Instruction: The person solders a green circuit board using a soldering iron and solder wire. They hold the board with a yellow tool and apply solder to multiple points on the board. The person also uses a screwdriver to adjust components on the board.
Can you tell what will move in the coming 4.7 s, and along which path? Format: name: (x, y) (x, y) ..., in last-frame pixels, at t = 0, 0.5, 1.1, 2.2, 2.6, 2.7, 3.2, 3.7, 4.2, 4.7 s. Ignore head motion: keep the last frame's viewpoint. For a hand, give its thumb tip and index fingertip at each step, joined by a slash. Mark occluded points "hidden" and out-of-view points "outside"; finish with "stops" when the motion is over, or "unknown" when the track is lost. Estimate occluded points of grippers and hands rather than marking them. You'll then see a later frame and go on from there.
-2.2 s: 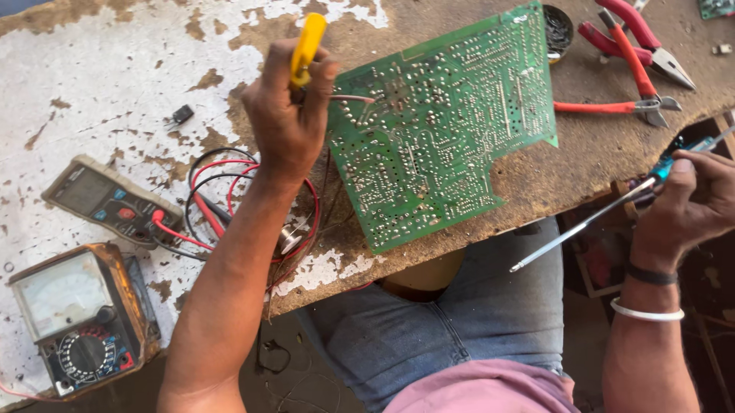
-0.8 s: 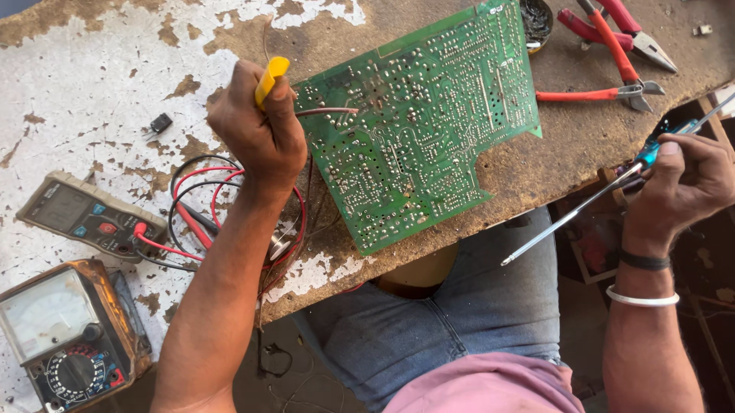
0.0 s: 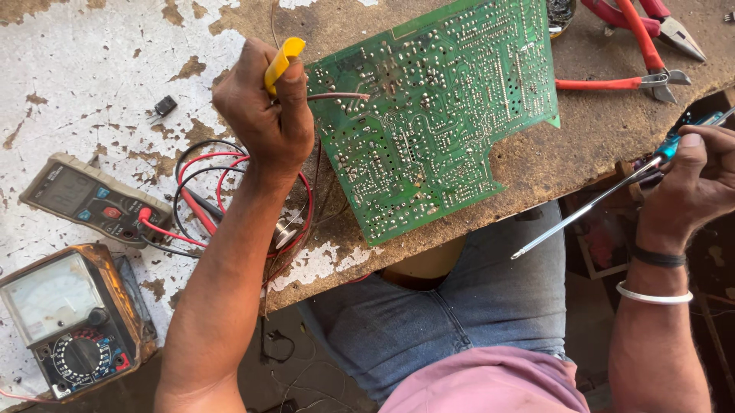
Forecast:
right hand: (695, 139)/(681, 137) (695, 144)/(687, 140) (695, 141)/(683, 140) (696, 136)/(685, 140) (696, 145)/(685, 142) (694, 150)/(684, 144) (696, 146)/(688, 144) (699, 140)/(690, 138) (689, 160)/(681, 148) (696, 145)/(686, 143)

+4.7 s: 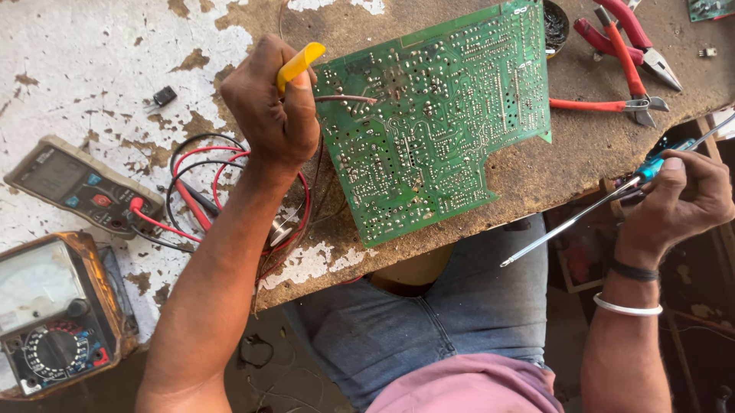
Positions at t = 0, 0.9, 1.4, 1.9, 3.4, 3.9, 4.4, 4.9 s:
yellow-handled tool: (300, 64) (295, 64) (297, 68) (301, 71) (286, 68) (285, 67) (278, 70) (258, 46)
left hand: (296, 62)/(304, 75) (293, 65)/(299, 81) (291, 69)/(299, 84) (294, 71)/(300, 82) (276, 68)/(291, 76) (273, 69)/(292, 77) (266, 68)/(285, 76) (254, 58)/(268, 53)
right hand: (677, 161)/(668, 158) (676, 167)/(657, 163) (676, 164)/(654, 155) (682, 160)/(672, 157) (681, 163)/(669, 157) (684, 162)/(675, 156) (678, 168)/(669, 161) (630, 161)/(618, 158)

